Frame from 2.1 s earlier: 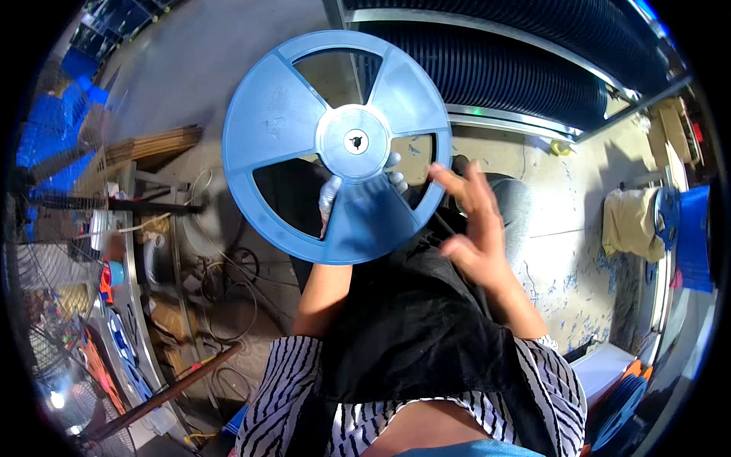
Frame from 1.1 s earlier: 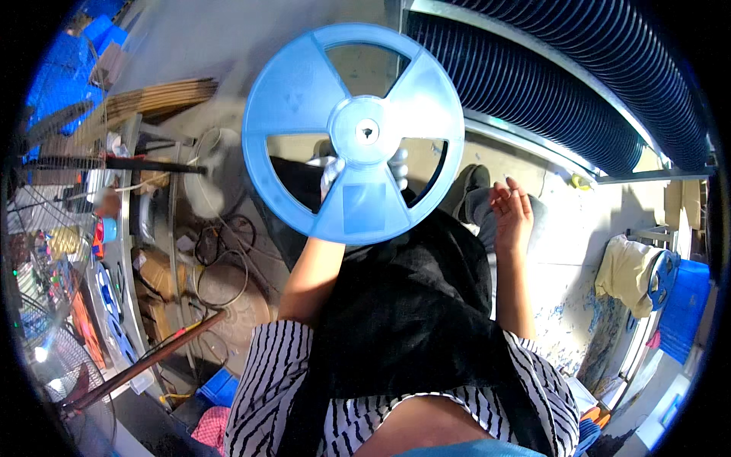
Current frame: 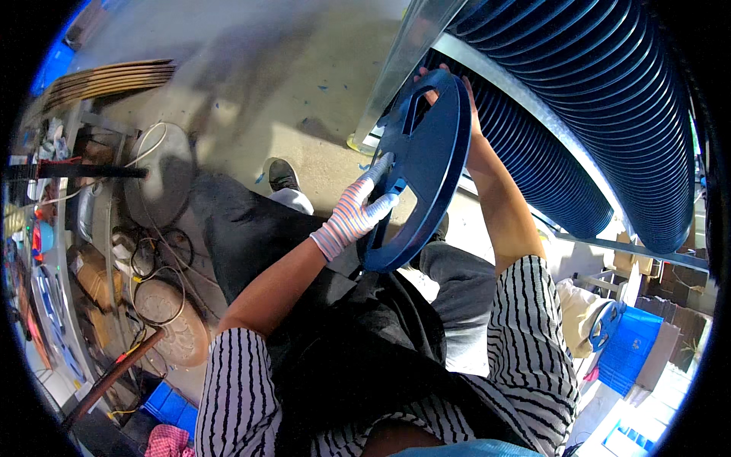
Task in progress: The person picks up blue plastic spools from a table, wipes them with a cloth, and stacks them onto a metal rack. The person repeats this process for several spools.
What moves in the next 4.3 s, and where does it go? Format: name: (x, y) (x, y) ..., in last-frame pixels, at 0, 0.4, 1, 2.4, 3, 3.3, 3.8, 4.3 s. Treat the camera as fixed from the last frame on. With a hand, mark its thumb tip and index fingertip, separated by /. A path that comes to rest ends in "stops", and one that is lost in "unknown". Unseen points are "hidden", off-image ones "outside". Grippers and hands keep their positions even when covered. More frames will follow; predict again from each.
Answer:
blue plastic spool: (416, 166) (413, 158) (382, 107) (372, 69) (375, 73) (373, 71) (388, 68) (394, 57)
left hand: (395, 200)/(388, 160) (395, 192)/(385, 152) (399, 131)/(396, 122) (391, 77)/(402, 77) (402, 82)/(408, 75) (408, 81)/(412, 74) (407, 78)/(410, 73) (407, 89)/(407, 80)
right hand: (426, 108)/(419, 78) (429, 106)/(424, 77) (452, 118)/(442, 99) (458, 85)/(464, 78) (448, 95)/(449, 95) (446, 82)/(444, 86) (471, 71)/(470, 60) (464, 39)/(468, 30)

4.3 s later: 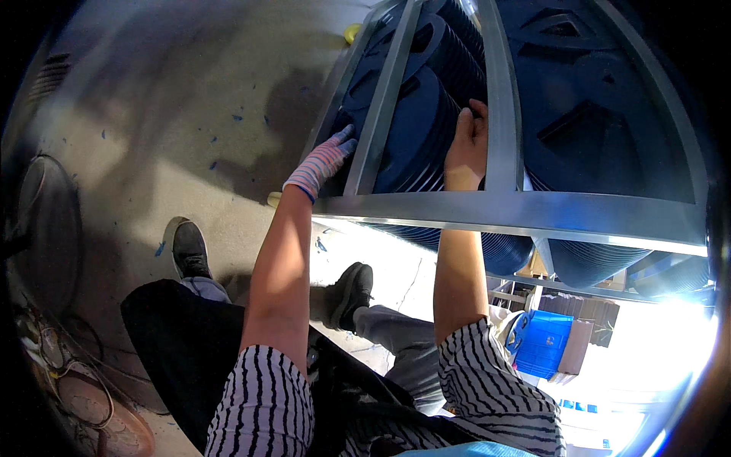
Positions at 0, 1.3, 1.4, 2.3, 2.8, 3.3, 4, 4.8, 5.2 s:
blue plastic spool: (397, 143) (419, 207) (419, 207) hidden hidden hidden hidden hidden hidden
left hand: (353, 144)/(350, 127) (266, 183)/(260, 176) (265, 215)/(258, 207) (429, 330)/(436, 313) (430, 351)/(430, 339) (439, 356)/(436, 345) (432, 360)/(427, 355) stops
right hand: (463, 117)/(470, 106) (403, 236)/(418, 213) (409, 272)/(419, 255) (442, 306)/(443, 300) (490, 257)/(496, 255) (491, 256)/(493, 252) (501, 254)/(506, 247) stops

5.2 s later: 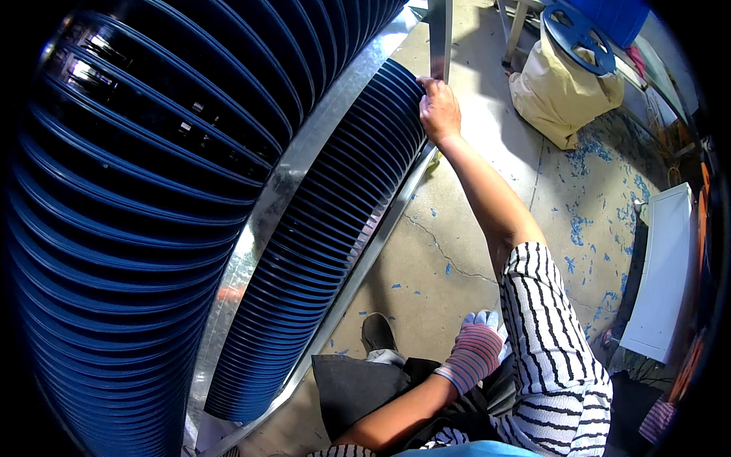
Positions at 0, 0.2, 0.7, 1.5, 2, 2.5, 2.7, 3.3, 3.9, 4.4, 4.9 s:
left hand: (497, 350)/(490, 341) (496, 350)/(490, 341) (497, 350)/(489, 342) (498, 347)/(494, 334) (497, 349)/(493, 336) (497, 346)/(492, 338) (496, 346)/(489, 336) (497, 345)/(491, 337) (498, 342)/(491, 331) (497, 339)/(492, 306) (494, 274)/(521, 266)
right hand: (426, 95)/(421, 81) (426, 96)/(417, 87) (415, 96)/(410, 92) (402, 101)/(396, 92) (400, 107)/(381, 100) (390, 112)/(386, 102) (389, 114)/(378, 106) (381, 126)/(383, 120) (376, 134)/(370, 128) (366, 139)/(358, 138) (362, 147)/(360, 140)

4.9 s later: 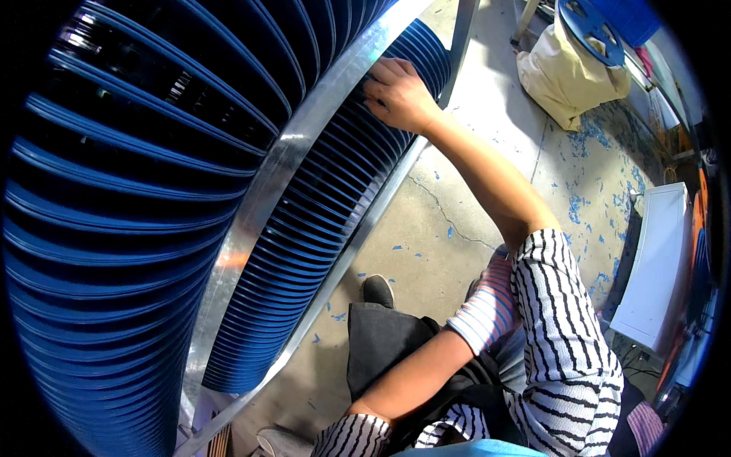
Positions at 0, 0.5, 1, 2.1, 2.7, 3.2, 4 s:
left hand: (509, 249)/(533, 241) (507, 238)/(532, 246) (520, 263)/(540, 257) (522, 263)/(548, 256) (519, 242)/(546, 244) (515, 249)/(551, 246) (515, 254)/(550, 249)
right hand: (370, 100)/(369, 92) (373, 112)/(366, 110) (366, 119)/(354, 116) (363, 147)/(350, 140) (360, 149)/(348, 151) (359, 153)/(341, 146) (351, 165)/(337, 161)

